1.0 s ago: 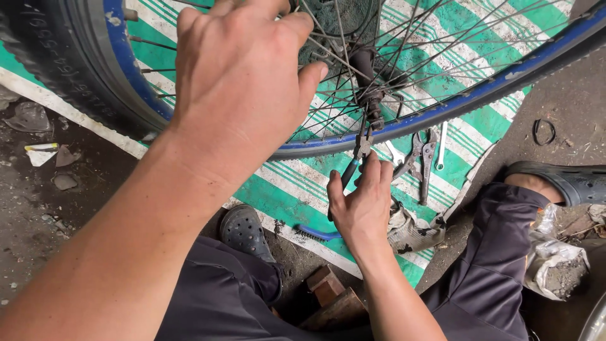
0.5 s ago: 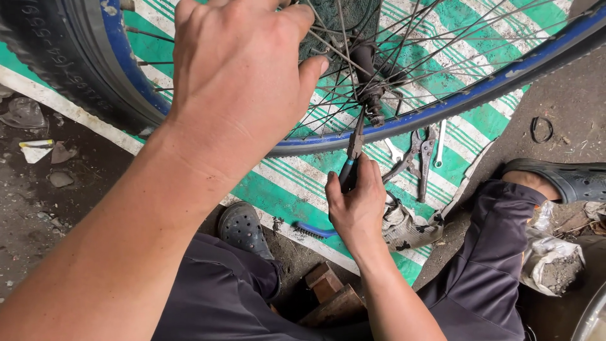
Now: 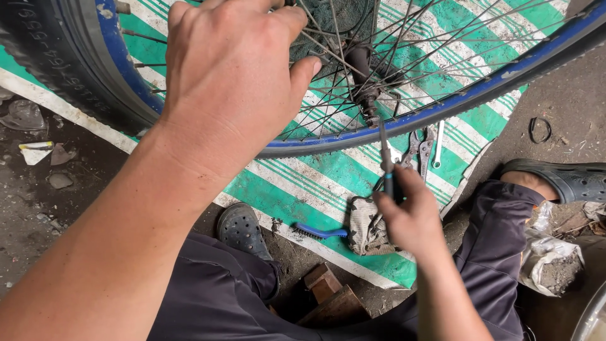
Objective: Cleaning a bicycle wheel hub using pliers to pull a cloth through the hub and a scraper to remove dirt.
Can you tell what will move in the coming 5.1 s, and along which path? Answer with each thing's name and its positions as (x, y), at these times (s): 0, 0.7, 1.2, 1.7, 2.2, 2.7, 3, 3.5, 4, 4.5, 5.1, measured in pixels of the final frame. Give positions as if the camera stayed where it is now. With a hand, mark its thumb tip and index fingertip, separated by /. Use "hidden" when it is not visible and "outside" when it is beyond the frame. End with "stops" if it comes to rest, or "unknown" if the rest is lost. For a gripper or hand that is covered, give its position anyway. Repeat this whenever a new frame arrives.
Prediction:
needle-nose pliers with black and teal handles: (387, 166) (399, 160) (398, 156) (365, 177) (344, 163) (344, 157) (346, 159) (421, 152) (413, 134) (424, 131) (428, 118)
left hand: (317, 65)/(299, 29) (303, 62)/(294, 25) (303, 61)/(290, 25) (304, 62)/(294, 24) (303, 64)/(293, 28) (302, 64)/(294, 27) (304, 63)/(294, 27) (307, 62)/(297, 22) (308, 63)/(299, 25) stops
right hand: (377, 197)/(380, 187) (406, 190)/(382, 162) (397, 186)/(388, 168) (360, 212)/(356, 193) (321, 185)/(333, 189) (323, 174)/(329, 174) (326, 184)/(338, 177) (423, 184)/(423, 141) (427, 166)/(414, 126) (443, 161)/(430, 120) (456, 142)/(425, 106)

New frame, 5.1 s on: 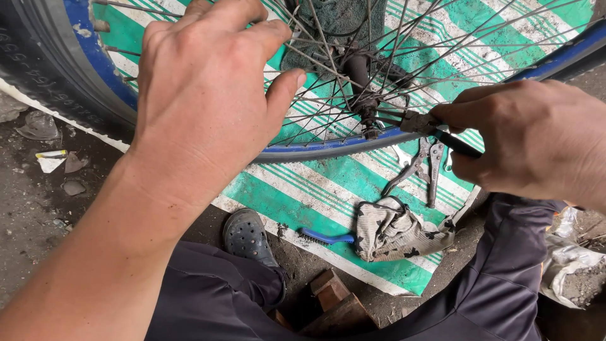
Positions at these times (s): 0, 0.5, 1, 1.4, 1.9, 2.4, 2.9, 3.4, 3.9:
needle-nose pliers with black and teal handles: (431, 127) (432, 126) (441, 136) (433, 142) (423, 145) (403, 157) (398, 167) (425, 170) (432, 138)
right hand: (461, 154)/(428, 114) (470, 140)/(432, 112) (461, 156)/(438, 148) (452, 152)/(431, 171) (431, 164)/(416, 152) (403, 177)/(388, 158) (399, 184)/(386, 168) (427, 195)/(424, 158) (445, 163)/(442, 128)

